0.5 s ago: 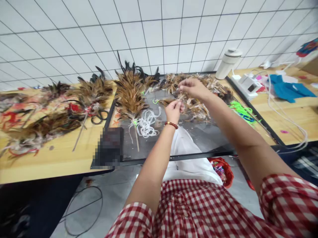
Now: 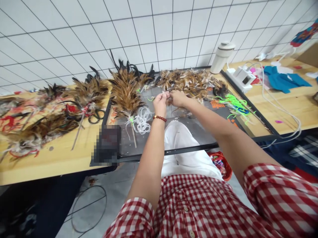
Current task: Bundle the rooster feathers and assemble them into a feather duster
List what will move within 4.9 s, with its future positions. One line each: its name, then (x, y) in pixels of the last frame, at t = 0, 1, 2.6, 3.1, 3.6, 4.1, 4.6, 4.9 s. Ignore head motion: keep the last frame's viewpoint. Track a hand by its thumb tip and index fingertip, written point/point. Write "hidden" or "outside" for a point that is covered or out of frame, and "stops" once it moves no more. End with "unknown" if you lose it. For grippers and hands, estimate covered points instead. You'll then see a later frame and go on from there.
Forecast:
small tied brown feather bundle: (167, 99) (160, 97) (157, 98) stops
small bunch of untied feathers: hidden hidden (180, 103) (183, 105) (173, 101) (172, 103) (175, 103) (177, 103)
left hand: (164, 94)/(167, 96) (153, 93)/(157, 93) unknown
right hand: (170, 101)/(168, 97) (171, 101)/(171, 101) (182, 100)/(183, 100) (183, 99)/(184, 100) (193, 89)/(189, 89) (186, 98)/(184, 93) (180, 101)/(180, 103) (178, 104)/(179, 105)

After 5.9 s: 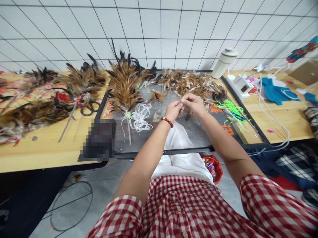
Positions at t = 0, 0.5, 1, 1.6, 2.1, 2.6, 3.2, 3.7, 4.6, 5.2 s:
small bunch of untied feathers: (181, 104) (174, 104) (177, 103) (179, 104) (184, 105) (186, 106) (175, 105) (180, 106) (182, 105) (183, 105)
left hand: (183, 103)/(184, 106) (174, 99)/(175, 100) (176, 99)/(178, 99) (180, 99)/(180, 102) (185, 103)/(186, 107) (188, 102)/(186, 107) (176, 97)/(176, 100) (179, 99)/(180, 101) (183, 103)/(183, 106) (184, 102)/(184, 104)
right hand: (181, 101)/(182, 103) (186, 85)/(184, 83) (183, 103)/(180, 102) (182, 105)/(180, 102) (186, 99)/(185, 102) (186, 99)/(187, 103) (184, 102)/(184, 105) (182, 105)/(184, 107) (190, 102)/(188, 99) (186, 102)/(187, 104)

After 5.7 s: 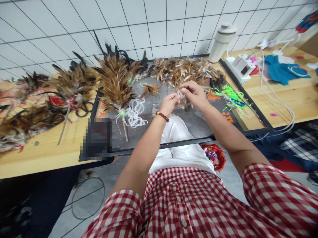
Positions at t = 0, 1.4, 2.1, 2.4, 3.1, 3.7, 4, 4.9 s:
small bunch of untied feathers: (179, 96) (168, 93) (169, 92) (170, 92) (173, 95) (174, 97) (173, 96) (181, 97)
left hand: (183, 94)/(181, 99) (169, 88)/(170, 91) (170, 87)/(171, 91) (170, 88)/(172, 91) (174, 89)/(174, 93) (176, 88)/(175, 92) (175, 89)/(175, 94) (185, 91)/(183, 97)
right hand: (180, 91)/(179, 91) (188, 95)/(184, 93) (188, 84)/(190, 85) (191, 85)/(192, 81) (187, 88)/(182, 88) (176, 102)/(173, 103) (176, 100)/(175, 97) (181, 91)/(181, 93)

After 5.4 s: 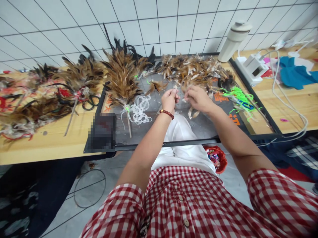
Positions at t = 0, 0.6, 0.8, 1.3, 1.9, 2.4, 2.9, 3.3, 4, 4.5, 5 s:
small bunch of untied feathers: (176, 93) (183, 94) (179, 96) (180, 93) (181, 94) (187, 94) (178, 93) (181, 94) (178, 95) (178, 96) (186, 98)
left hand: (176, 88)/(177, 91) (185, 90)/(185, 93) (180, 88)/(180, 91) (181, 88)/(180, 92) (184, 88)/(183, 92) (192, 91)/(188, 96) (181, 87)/(181, 93) (182, 88)/(183, 90) (180, 87)/(180, 93) (179, 86)/(182, 91) (189, 94)/(187, 97)
right hand: (186, 99)/(185, 100) (183, 91)/(190, 91) (179, 97)/(184, 96) (183, 92)/(187, 93) (183, 89)/(190, 93) (189, 89)/(188, 91) (189, 111)/(188, 110) (181, 94)/(187, 97) (193, 113)/(193, 114) (196, 112)/(194, 110) (189, 98)/(189, 100)

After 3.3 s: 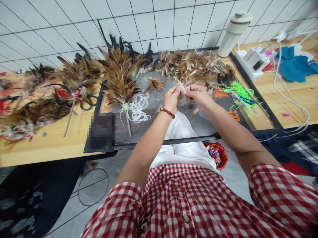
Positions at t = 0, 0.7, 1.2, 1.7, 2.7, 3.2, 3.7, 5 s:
small bunch of untied feathers: (180, 91) (177, 92) (177, 92) (185, 94) (190, 95) (185, 93) (182, 93) (186, 94)
left hand: (181, 85)/(182, 87) (179, 83)/(179, 89) (178, 83)/(180, 88) (188, 90)/(186, 94) (194, 91)/(192, 97) (190, 86)/(189, 95) (185, 83)/(184, 92) (191, 88)/(190, 94)
right hand: (180, 91)/(186, 94) (192, 110)/(193, 111) (196, 109)/(194, 107) (188, 95)/(188, 97) (187, 93)/(190, 92) (187, 92)/(181, 89) (215, 108)/(215, 106) (193, 88)/(196, 90)

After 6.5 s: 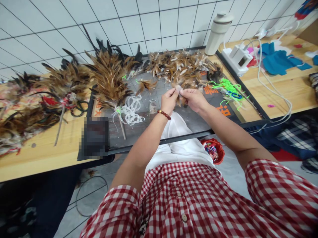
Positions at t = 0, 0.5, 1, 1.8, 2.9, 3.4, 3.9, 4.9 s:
small bunch of untied feathers: (178, 93) (165, 93) (168, 91) (175, 90) (170, 90) (174, 93) (174, 92) (182, 94)
left hand: (180, 88)/(180, 90) (165, 80)/(167, 88) (168, 84)/(170, 90) (177, 83)/(177, 89) (170, 83)/(172, 89) (177, 86)/(177, 92) (176, 83)/(176, 91) (187, 88)/(184, 96)
right hand: (178, 89)/(182, 97) (187, 91)/(184, 89) (180, 89)/(183, 82) (180, 89)/(187, 88) (182, 90)/(185, 94) (176, 98)/(176, 99) (181, 87)/(182, 89) (184, 90)/(182, 87)

